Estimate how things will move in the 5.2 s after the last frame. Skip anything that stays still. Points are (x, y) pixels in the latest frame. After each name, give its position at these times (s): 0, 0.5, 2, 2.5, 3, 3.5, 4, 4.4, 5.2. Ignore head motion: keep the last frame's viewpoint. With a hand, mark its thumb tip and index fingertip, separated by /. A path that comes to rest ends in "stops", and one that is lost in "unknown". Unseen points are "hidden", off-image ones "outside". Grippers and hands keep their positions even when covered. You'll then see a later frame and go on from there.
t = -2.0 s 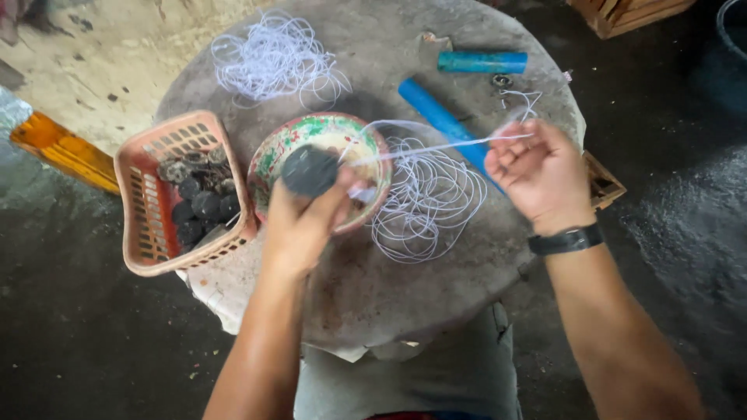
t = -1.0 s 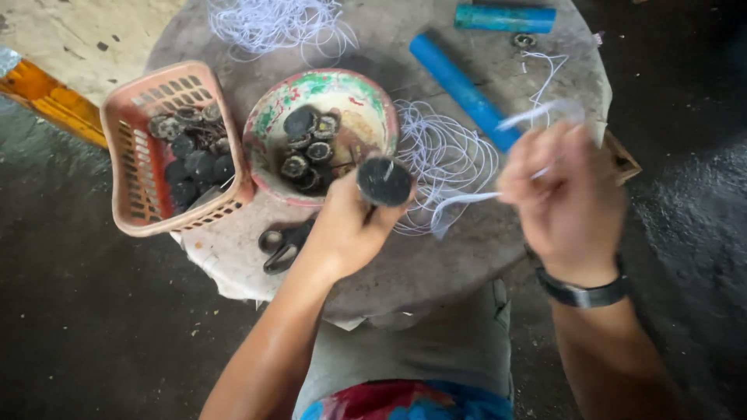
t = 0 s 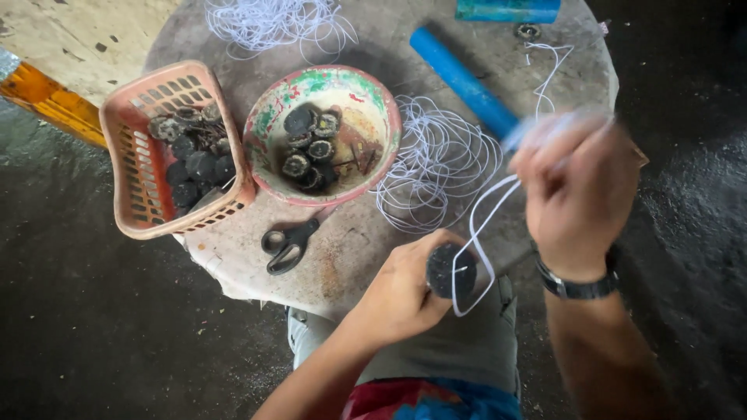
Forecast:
black rubber disc: (451, 271) (412, 277) (432, 241) (465, 239) (459, 240) (457, 225) (457, 227) (447, 228) hidden
knotted white cord loop: (488, 222) (457, 250) (433, 233) (434, 253) (442, 265) (439, 251) (441, 269) (438, 267) (472, 218)
black-handled hook tool: (460, 271) (417, 273) hidden (412, 266) (380, 198) (349, 131) hidden hidden hidden
small metal pin: hidden hidden hidden hidden hidden hidden (440, 238) (435, 237) (362, 238)
left hand: (453, 278)/(468, 261) (428, 280)/(438, 274) (425, 260)/(438, 266) (417, 271)/(413, 285) (353, 153)/(354, 159) (363, 137)/(357, 127) (431, 242)/(439, 241) (432, 240)/(432, 239) (391, 244)/(389, 255)
right hand: (587, 142)/(537, 169) (497, 225)/(478, 218) (452, 248)/(446, 235) (479, 241)/(485, 242) (472, 241)/(471, 237) (475, 226)/(467, 222) (464, 241)/(470, 213) (460, 244)/(462, 219) (426, 251)/(416, 243)

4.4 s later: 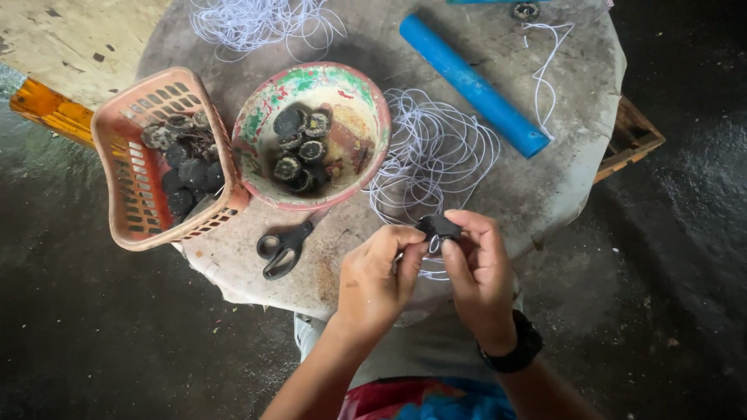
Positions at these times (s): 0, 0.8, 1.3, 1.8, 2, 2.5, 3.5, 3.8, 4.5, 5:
black rubber disc: (440, 228) hidden hidden (418, 239) (424, 241) (429, 238) (438, 244) (389, 233) (349, 222) (367, 205)
knotted white cord loop: (432, 268) (460, 218) (444, 222) (418, 287) (422, 290) (428, 288) (441, 281) (454, 250) (427, 245) (475, 237)
black-handled hook tool: hidden hidden hidden hidden (372, 255) (381, 257) (398, 259) (361, 297) (349, 286) (358, 280)
small metal pin: (425, 239) (352, 241) (347, 246) hidden hidden hidden hidden hidden hidden hidden
left hand: (422, 242)/(421, 241) (383, 246)/(381, 258) (375, 251)/(374, 267) (403, 241)/(385, 241) (408, 243)/(393, 247) (420, 247)/(402, 262) (426, 250)/(417, 259) (377, 236)/(373, 243) (337, 226)/(355, 226) (356, 214)/(361, 214)
right hand: (453, 244)/(456, 217) (411, 256)/(401, 248) (400, 264)/(387, 253) (435, 256)/(440, 226) (440, 257)/(444, 227) (443, 247)/(445, 226) (455, 250)/(459, 231) (516, 235)/(517, 222) (499, 271)/(494, 259) (577, 269)/(569, 263)

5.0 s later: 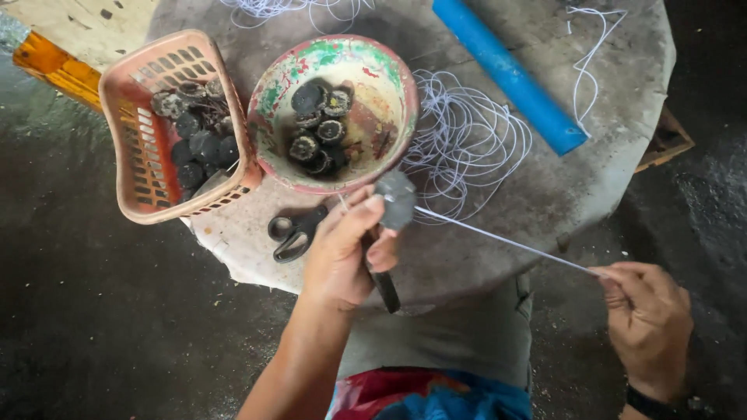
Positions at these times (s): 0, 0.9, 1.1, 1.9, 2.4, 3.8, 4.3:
black rubber disc: (394, 199) (477, 277) (467, 273) (480, 281) (479, 288) (408, 269) (499, 259)
knotted white cord loop: (502, 239) (456, 250) (447, 246) (446, 255) (449, 262) (496, 266) (504, 278)
black-handled hook tool: (379, 278) (425, 281) hidden hidden hidden (382, 308) hidden
small metal pin: hidden (487, 282) (467, 276) hidden hidden hidden hidden
left hand: (382, 208)/(386, 208) (459, 279)/(448, 284) (447, 281)/(432, 270) (458, 285)/(446, 289) (459, 301)/(441, 293) (397, 253)/(401, 268) (472, 262)/(457, 274)
right hand: (602, 280)/(593, 273) (508, 301)/(500, 273) (486, 290)/(488, 271) (481, 294)/(489, 263) (483, 299)/(488, 270) (566, 273)/(561, 255) (512, 265)/(501, 257)

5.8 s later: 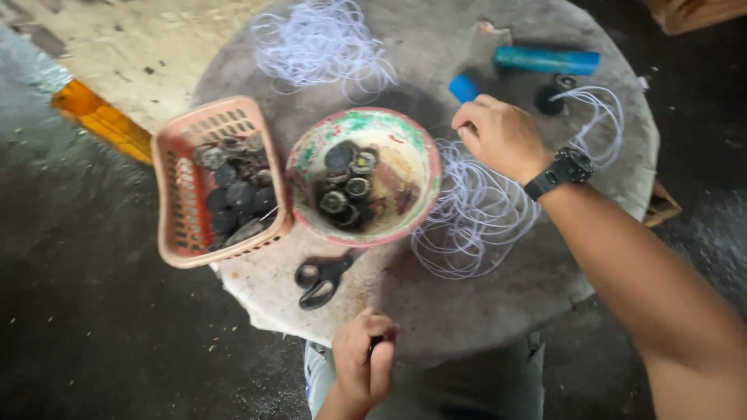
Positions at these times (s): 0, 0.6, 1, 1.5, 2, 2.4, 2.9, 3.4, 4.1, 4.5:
black-handled hook tool: (375, 346) (386, 331) (391, 329) (425, 300) (356, 181) (378, 203) (410, 237) (451, 280) (491, 284) (477, 302)
black rubber disc with worn gray underside: (338, 157) (338, 157) (338, 157) (338, 157) (338, 157) (378, 186) (426, 220) (473, 253) (467, 283) (448, 299)
knotted white cord loop: hidden hidden hidden (631, 137) (695, 351) (570, 407) (555, 377) (542, 293) (507, 359) (658, 323)
left hand: (387, 339)/(396, 334) (396, 318)/(396, 308) (398, 318)/(407, 309) (437, 294)/(448, 278) (361, 191)/(351, 176) (338, 144)/(334, 152) (333, 163)/(342, 136) (482, 282)/(468, 256) (481, 302)/(471, 314) (471, 318)/(478, 332)
right hand: (464, 128)/(457, 126) (521, 133)/(510, 137) (536, 187)/(532, 195) (691, 83)/(669, 95) (744, 253)/outside (617, 350)/(594, 335) (550, 340)/(540, 339) (509, 279)/(498, 268) (489, 313)/(492, 304) outside

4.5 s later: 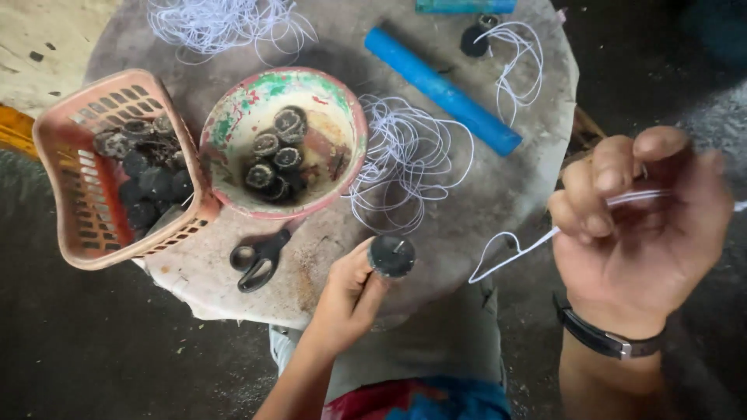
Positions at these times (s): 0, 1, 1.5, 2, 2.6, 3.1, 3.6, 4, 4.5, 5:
black-handled hook tool: (397, 249) (408, 314) (405, 265) hidden hidden (360, 230) (318, 263) stops
black rubber disc with worn gray underside: (391, 255) (413, 266) (407, 274) (410, 273) (438, 253) (436, 241) (420, 246) (420, 245) (422, 221) (418, 225)
knotted white cord loop: (549, 236) (496, 270) (508, 267) (515, 266) (468, 293) (451, 269) (436, 271) (441, 268) (453, 234) (449, 240)
left hand: (390, 265)/(402, 278) (414, 277)/(444, 286) (396, 287)/(408, 320) (392, 280)/(396, 300) (421, 283)/(427, 274) (360, 237)/(355, 243) (272, 157)/(277, 156) (303, 154)/(310, 147) (374, 203)/(376, 200) (394, 217)/(396, 218)
right hand: (702, 161)/(643, 156) (709, 270)/(707, 293) unknown

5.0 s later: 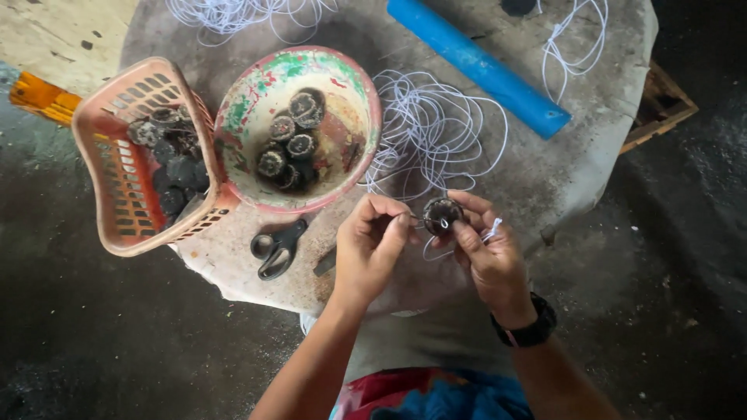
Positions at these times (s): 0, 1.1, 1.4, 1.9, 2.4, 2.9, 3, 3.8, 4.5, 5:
black rubber disc with worn gray underside: (442, 216) (440, 221) (438, 222) (434, 229) (362, 270) (354, 263) (340, 265) (321, 287) (316, 287) (430, 282)
knotted white cord loop: (470, 239) (470, 242) (471, 243) (471, 247) (497, 262) (496, 254) (487, 258) (477, 275) (476, 267) (484, 298)
small metal pin: (416, 219) (426, 214) (429, 214) hidden hidden hidden hidden hidden hidden (432, 293)
left hand: (405, 216)/(407, 217) (415, 216)/(413, 216) (419, 215)/(413, 217) (425, 225)/(422, 224) (344, 259)/(353, 279) (335, 263)/(364, 260) (321, 272)/(356, 249) (309, 277)/(332, 286) (305, 277)/(321, 284) (422, 269)/(409, 282)
right hand: (458, 224)/(453, 195) (453, 235)/(447, 195) (451, 238)/(447, 196) (476, 219)/(447, 193) (630, 231)/(598, 198) (655, 224)/(624, 189) (657, 229)/(616, 196) (663, 224)/(628, 215) (674, 222)/(621, 184) (462, 297)/(444, 276)

